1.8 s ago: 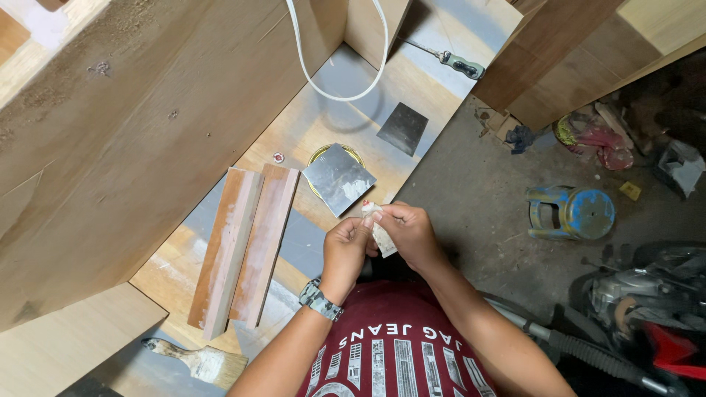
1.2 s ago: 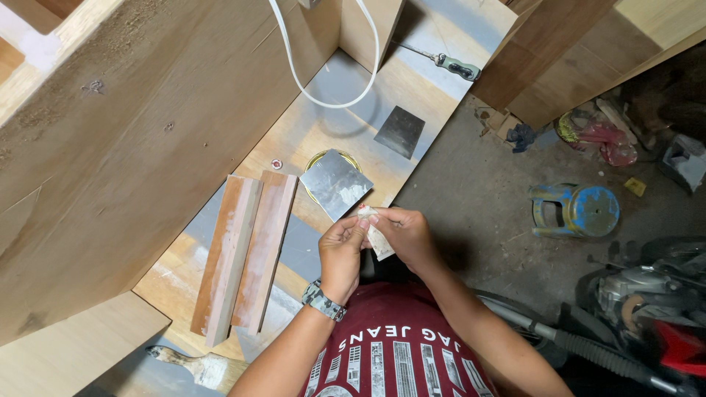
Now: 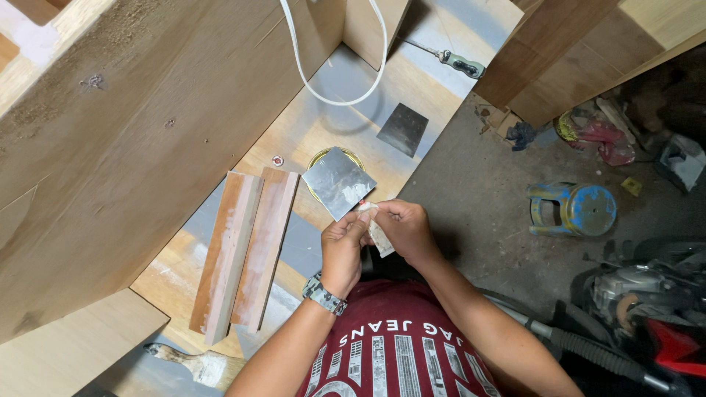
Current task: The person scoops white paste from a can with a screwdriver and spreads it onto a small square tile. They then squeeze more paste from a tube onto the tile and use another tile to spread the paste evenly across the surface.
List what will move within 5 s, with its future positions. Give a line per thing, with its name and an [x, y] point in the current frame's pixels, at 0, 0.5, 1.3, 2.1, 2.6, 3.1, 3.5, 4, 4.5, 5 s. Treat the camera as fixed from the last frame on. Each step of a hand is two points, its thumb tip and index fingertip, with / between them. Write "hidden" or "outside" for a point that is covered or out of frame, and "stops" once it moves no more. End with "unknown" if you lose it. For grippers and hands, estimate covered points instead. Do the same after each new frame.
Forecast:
left hand: [367, 219]/[371, 220] [364, 219]/[368, 218] [364, 221]/[369, 221] [365, 223]/[369, 223] [366, 224]/[370, 226] [365, 223]/[368, 229] [364, 222]/[367, 228] [365, 223]/[368, 226] [369, 229]/[372, 232] [375, 236]/[376, 234]
right hand: [376, 217]/[372, 214] [368, 218]/[363, 214] [374, 216]/[368, 214] [376, 217]/[369, 215] [379, 218]/[370, 218] [378, 217]/[370, 217] [378, 219]/[369, 217] [377, 216]/[368, 216] [378, 220]/[374, 220] [379, 232]/[374, 226]

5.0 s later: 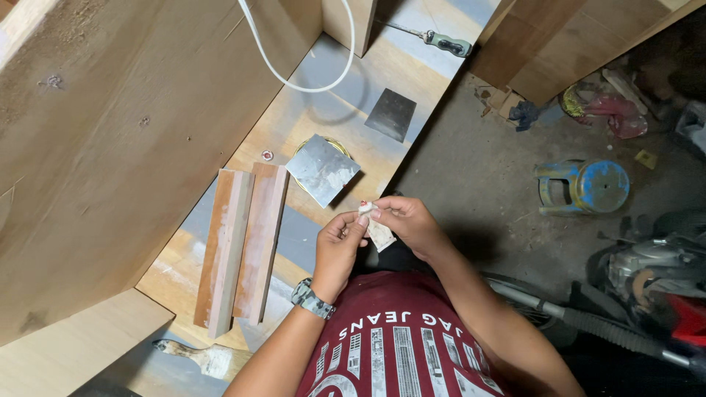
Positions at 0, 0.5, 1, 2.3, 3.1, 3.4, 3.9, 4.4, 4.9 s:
left hand: [366, 222]/[367, 220] [370, 235]/[364, 225] [363, 226]/[363, 224] [335, 205]/[341, 211] [365, 225]/[362, 219] [364, 222]/[364, 218] [358, 213]/[366, 214] stops
right hand: [369, 217]/[365, 212] [369, 227]/[365, 218] [360, 221]/[358, 213] [381, 215]/[375, 213] [366, 218]/[362, 210] [362, 217]/[359, 211] [361, 207]/[357, 206] stops

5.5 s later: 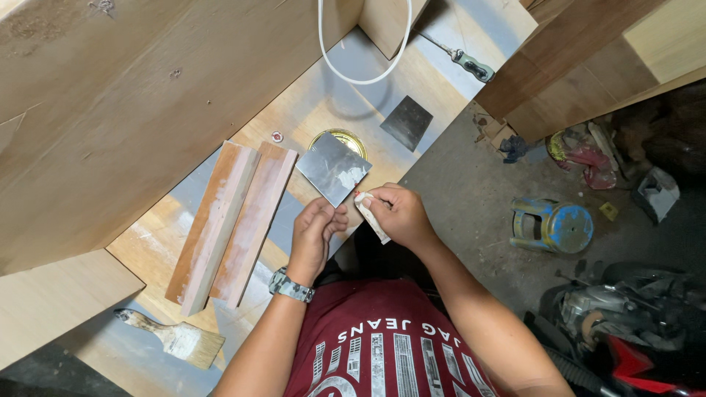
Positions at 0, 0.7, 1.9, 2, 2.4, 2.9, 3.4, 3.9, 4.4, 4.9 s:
small white squeeze tube: [371, 218] [369, 217] [366, 229] [353, 233] [325, 219] stops
larger square metal tile with white paste: [333, 169] [333, 168] [302, 175] [279, 180] [258, 214] [311, 215] [400, 184] [402, 168] [405, 162] [408, 154]
smaller dark metal tile: [407, 122] [407, 122] [407, 122] [407, 122] [407, 122] [411, 123] [412, 124] [446, 144] [444, 133] [468, 134]
left hand: [333, 215]/[342, 210] [335, 205]/[339, 206] [304, 216]/[305, 211] [282, 220]/[279, 209] [260, 243]/[260, 236] [304, 248]/[301, 228] [387, 211]/[389, 203] [404, 196]/[388, 182] [401, 183]/[394, 173] [398, 157]/[393, 149]
right hand: [367, 206]/[363, 204] [366, 207]/[361, 204] [367, 229]/[358, 221] [358, 232]/[351, 222] [343, 214]/[338, 209] [420, 152]/[426, 144] [415, 144]/[441, 121] [468, 151]/[466, 146] [463, 142]/[462, 138] [478, 139]/[476, 127]

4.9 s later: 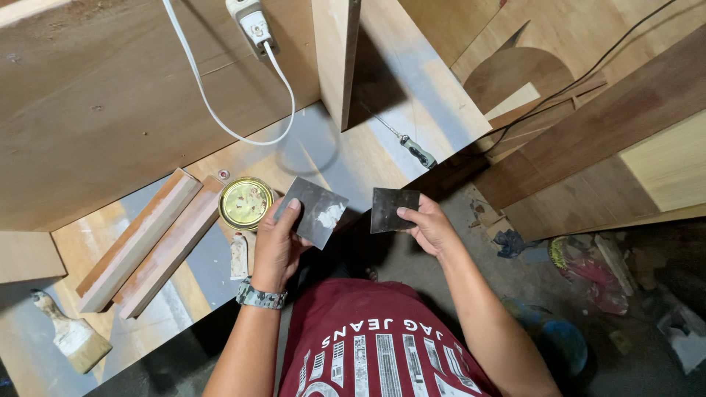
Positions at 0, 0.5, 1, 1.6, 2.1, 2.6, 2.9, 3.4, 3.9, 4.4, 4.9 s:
larger square metal tile with white paste: [311, 213] [337, 214] [344, 218] [358, 182] [356, 165] [385, 144] [383, 112] [409, 120] [404, 112] [418, 120] [418, 125]
smaller dark metal tile: [394, 211] [408, 220] [414, 223] [382, 243] [371, 225] [402, 211] [404, 182] [423, 188] [418, 180] [435, 187] [426, 194]
left hand: [299, 213]/[301, 206] [324, 207]/[327, 203] [331, 227]/[335, 215] [329, 189]/[351, 189] [336, 178]/[341, 175] [367, 157]/[371, 152] [359, 121]/[366, 119] [385, 129]/[391, 126] [377, 119]/[384, 119] [393, 128]/[399, 132] [393, 134]/[397, 139]
right hand: [397, 217]/[400, 206] [414, 218]/[417, 206] [420, 220]/[424, 208] [394, 253]/[384, 231] [376, 231]/[378, 220] [414, 225]/[413, 224] [416, 253]/[414, 252] [435, 213]/[432, 211] [445, 247]/[437, 255] [440, 222]/[444, 227] [459, 225]/[456, 228]

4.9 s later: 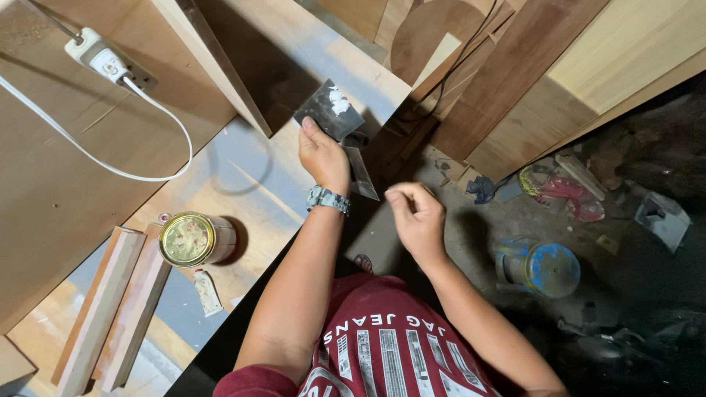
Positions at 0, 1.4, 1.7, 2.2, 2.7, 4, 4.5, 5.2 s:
larger square metal tile with white paste: [330, 111] [321, 177] [322, 206] [332, 212] [339, 213] [329, 181] [347, 188] [358, 193]
smaller dark metal tile: [361, 174] [401, 206] [398, 197] [387, 196] [382, 198] [375, 183] [375, 186] [383, 160]
left hand: [308, 128]/[317, 131] [318, 184]/[316, 177] [319, 212]/[322, 200] [325, 213]/[333, 199] [332, 198]/[342, 199] [322, 179]/[320, 173] [343, 190]/[343, 185] [349, 191]/[347, 184]
right hand: [393, 194]/[391, 198] [406, 211]/[411, 186] [403, 194]/[408, 182] [394, 197]/[393, 184] [386, 199]/[385, 185] [394, 199]/[394, 199] [387, 212]/[370, 207] [388, 193]/[371, 182]

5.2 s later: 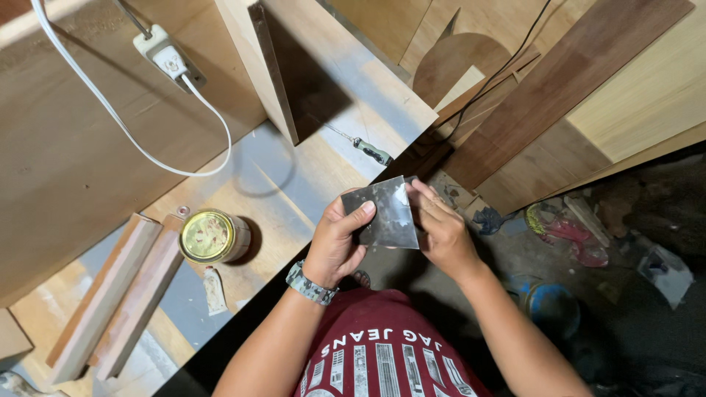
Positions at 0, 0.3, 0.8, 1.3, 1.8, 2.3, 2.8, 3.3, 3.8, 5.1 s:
larger square metal tile with white paste: [382, 214] [356, 205] [360, 220] [357, 220] [347, 219] [342, 225] [338, 230] [335, 229] [334, 229] [339, 221]
smaller dark metal tile: [411, 185] [440, 199] [421, 196] [409, 215] [391, 218] [384, 220] [382, 221] [379, 220] [378, 226] [378, 214]
left hand: [374, 210]/[372, 203] [351, 202]/[351, 196] [353, 213]/[357, 211] [351, 212]/[356, 213] [344, 212]/[346, 211] [340, 221]/[342, 219] [334, 226]/[336, 222] [333, 227]/[334, 222] [330, 225]/[331, 221] [336, 216]/[338, 213]
right hand: [412, 217]/[398, 205] [446, 198]/[453, 181] [426, 198]/[424, 183] [413, 215]/[411, 202] [410, 231]/[376, 229] [407, 235]/[366, 234] [409, 236]/[367, 236] [405, 236]/[365, 236] [406, 238]/[363, 243] [399, 231]/[362, 230]

